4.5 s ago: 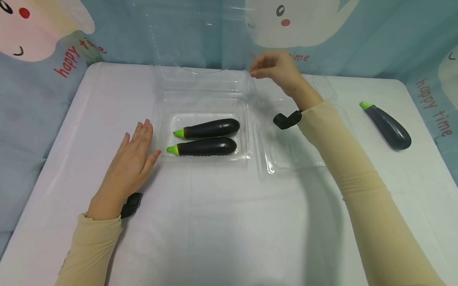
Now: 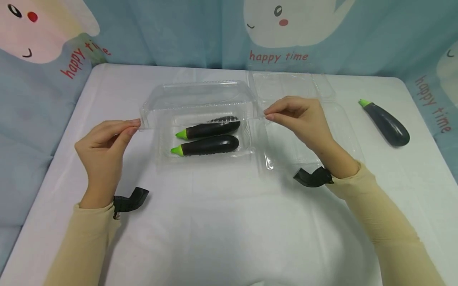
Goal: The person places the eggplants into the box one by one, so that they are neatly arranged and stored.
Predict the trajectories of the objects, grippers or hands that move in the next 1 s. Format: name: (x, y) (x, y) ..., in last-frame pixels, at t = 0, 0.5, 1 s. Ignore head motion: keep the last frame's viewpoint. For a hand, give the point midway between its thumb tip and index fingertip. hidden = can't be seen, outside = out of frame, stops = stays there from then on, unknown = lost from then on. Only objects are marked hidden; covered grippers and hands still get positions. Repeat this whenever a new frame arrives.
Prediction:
left hand: (127, 124) (136, 144) (141, 153)
right hand: (263, 115) (261, 132) (258, 142)

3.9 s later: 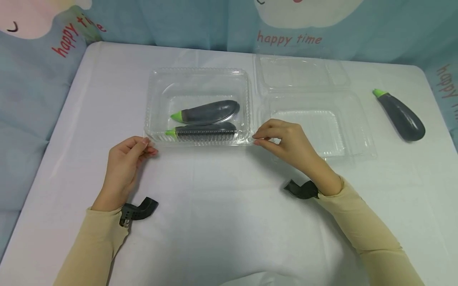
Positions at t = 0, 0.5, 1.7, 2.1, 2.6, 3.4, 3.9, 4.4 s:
left hand: (143, 142) (144, 142) (157, 156) (199, 175) (264, 168) (271, 163) (270, 164) (268, 164)
right hand: (251, 142) (250, 141) (256, 137) (272, 134) (301, 125) (350, 108) (390, 103) (422, 110)

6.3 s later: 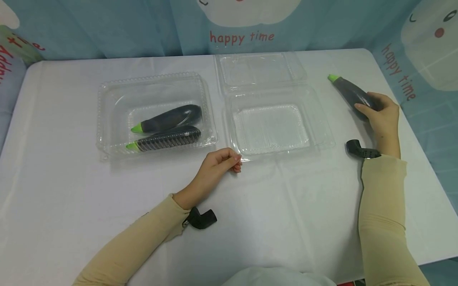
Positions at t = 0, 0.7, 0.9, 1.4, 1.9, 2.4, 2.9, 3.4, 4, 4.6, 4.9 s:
dark purple eggplant with green stem: (356, 97) (355, 95) (355, 94) (353, 89) (351, 76) (343, 76) (333, 79) (307, 88) (284, 110) (277, 121) (277, 122)
right hand: (361, 96) (362, 95) (361, 93) (358, 90) (361, 80) (355, 81) (344, 84) (318, 90) (290, 108) (283, 121) (283, 123)

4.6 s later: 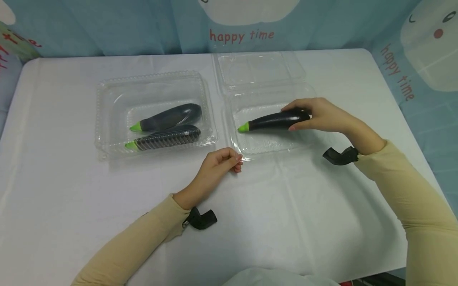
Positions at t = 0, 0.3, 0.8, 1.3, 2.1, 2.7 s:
right hand: (283, 120) (283, 122) (281, 124) (283, 123) (290, 115) (310, 92)

